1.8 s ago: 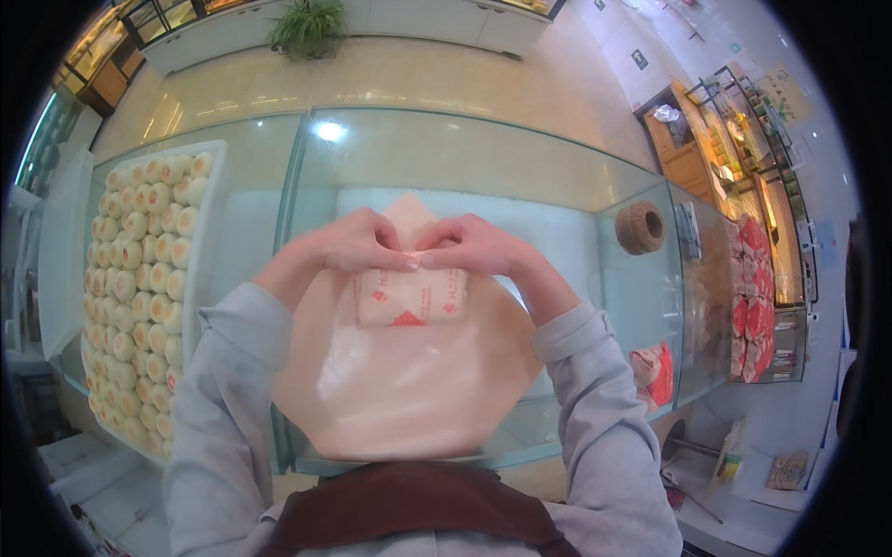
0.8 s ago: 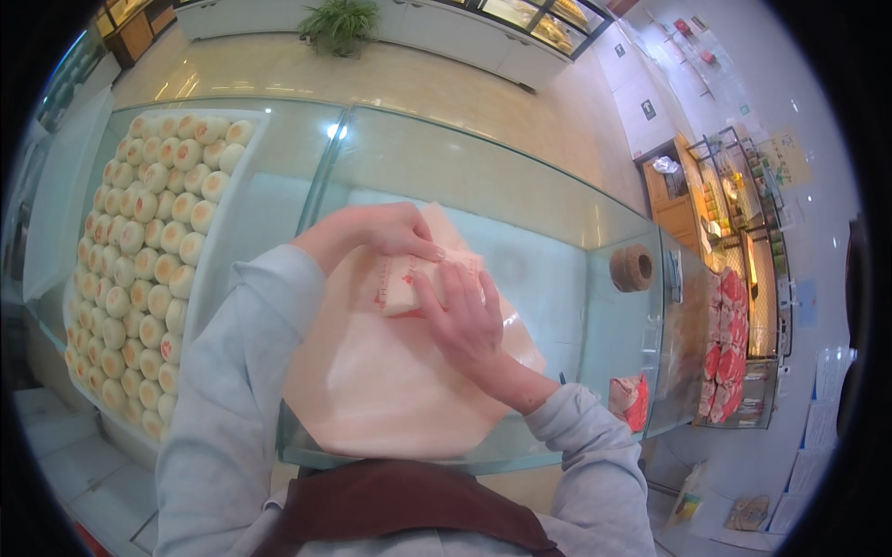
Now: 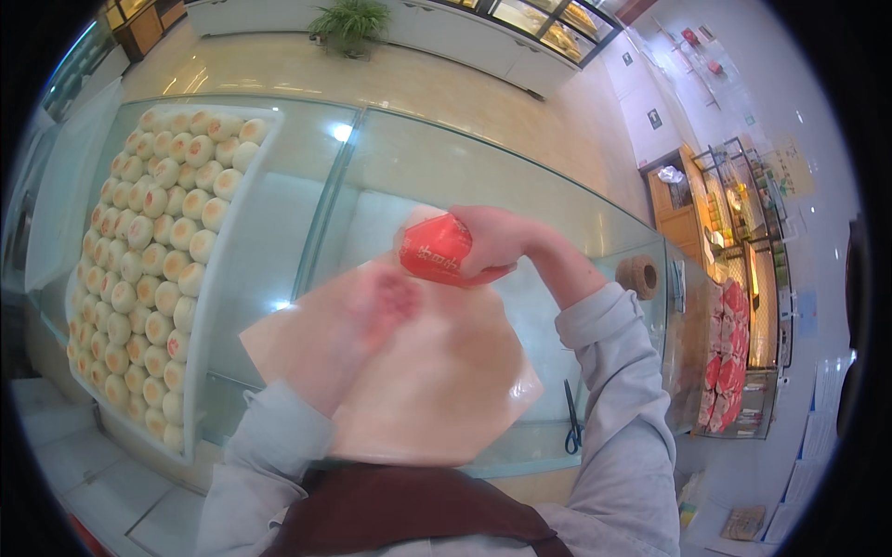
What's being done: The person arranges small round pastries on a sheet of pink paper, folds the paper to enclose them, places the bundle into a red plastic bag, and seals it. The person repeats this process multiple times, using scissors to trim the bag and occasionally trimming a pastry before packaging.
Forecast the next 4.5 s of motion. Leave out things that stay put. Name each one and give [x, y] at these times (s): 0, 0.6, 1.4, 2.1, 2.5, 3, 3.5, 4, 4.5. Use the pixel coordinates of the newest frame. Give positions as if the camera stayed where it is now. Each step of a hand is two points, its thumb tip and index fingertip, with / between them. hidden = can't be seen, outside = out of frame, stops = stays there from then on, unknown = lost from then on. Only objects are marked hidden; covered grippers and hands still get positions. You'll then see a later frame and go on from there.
red and pink wrapped pastry bundle: [443, 248] [460, 292] [398, 350] [415, 363] [413, 360] [413, 357] [430, 366] [415, 355] [454, 362]
length of thin brown twine: hidden hidden [532, 332] [405, 357] [397, 367] [444, 377] [408, 352] [413, 346] [444, 360]
left hand: [394, 270]/[405, 272] [441, 316]/[430, 284] [386, 352]/[389, 335] [396, 355]/[395, 341] [392, 364]/[396, 344] [394, 363]/[389, 323] [419, 360]/[403, 336] [395, 329]/[380, 314] [429, 364]/[421, 319]
right hand: [469, 271]/[453, 240] [471, 312]/[448, 267] [533, 346]/[534, 331] [426, 374]/[422, 369] [411, 368]/[412, 364] [462, 387]/[458, 382] [423, 376]/[423, 361] [444, 387]/[432, 363] [419, 412]/[409, 394]

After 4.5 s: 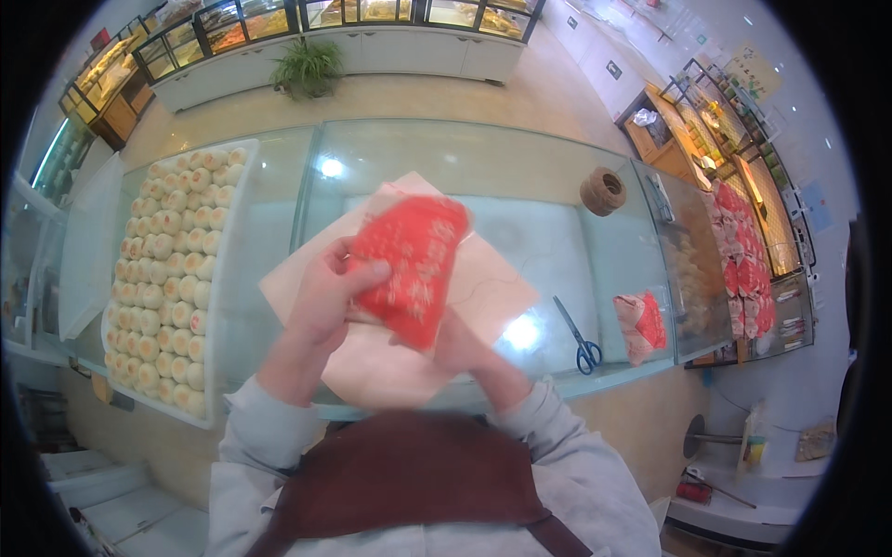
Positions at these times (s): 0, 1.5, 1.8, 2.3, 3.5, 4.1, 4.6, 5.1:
red and pink wrapped pastry bundle: [408, 267] [402, 321] [408, 322] [396, 314] [409, 314] [395, 309] stops
dark-handled scissors: [580, 340] [580, 340] [580, 340] [575, 339] [467, 283] stops
stack of pink wrapping paper: [396, 306] [386, 283] [380, 291] [365, 296] stops
length of thin brown twine: [407, 276] [411, 270] [399, 291] [394, 296] [392, 298] [377, 302] [373, 311] [368, 315]
left hand: [380, 264]/[376, 242] [394, 316]/[403, 308] [393, 304]/[392, 302] [388, 300]/[392, 295] [384, 294]/[379, 304] [366, 302]/[365, 315] [368, 305]/[365, 318] [358, 310]/[355, 311]
right hand: [404, 338]/[391, 322] [413, 268]/[419, 270] [400, 297]/[402, 296] [577, 357]/[582, 341] [471, 305]/[470, 287] [385, 294]/[388, 299] [372, 320]/[384, 320] [381, 324]/[384, 330]

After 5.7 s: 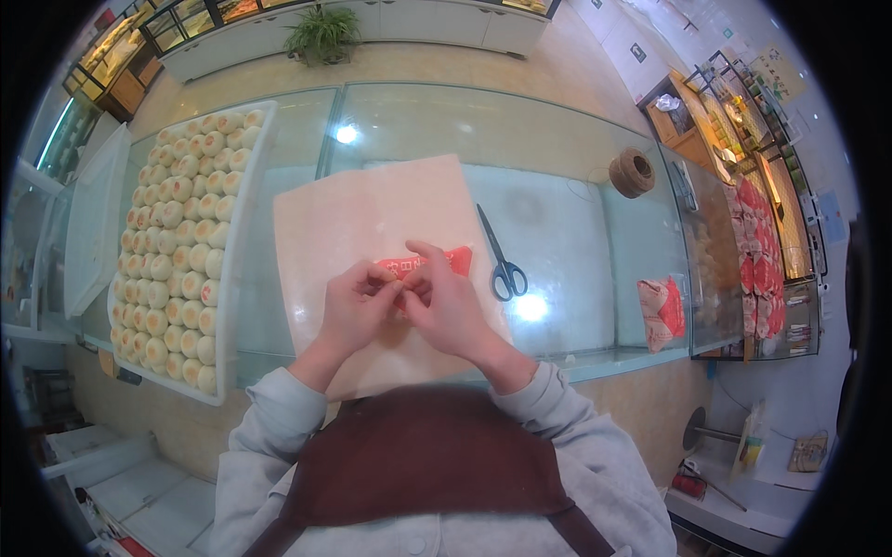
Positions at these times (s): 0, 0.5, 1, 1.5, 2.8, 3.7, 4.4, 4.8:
red and pink wrapped pastry bundle: [421, 281] [425, 279] [424, 284] [500, 281] [714, 290] [725, 198] [731, 204] [731, 204]
red and pink wrapped pastry bundle: [662, 311] [662, 311] [662, 311] [662, 311] [662, 311] [652, 311] [733, 326] [731, 305]
left hand: [394, 287]/[395, 282] [393, 289]/[389, 304] [350, 259]/[352, 258] [343, 298]/[343, 278] [564, 356]/[565, 330] [638, 336]/[607, 310] [715, 344]/[702, 301] [723, 298]/[697, 265]
right hand: [407, 290]/[408, 252] [404, 304]/[409, 302] [409, 313]/[417, 296] [470, 301]/[497, 247] [711, 286]/[729, 281] [711, 186]/[721, 184] [722, 342]/[704, 289] [729, 325]/[711, 273]

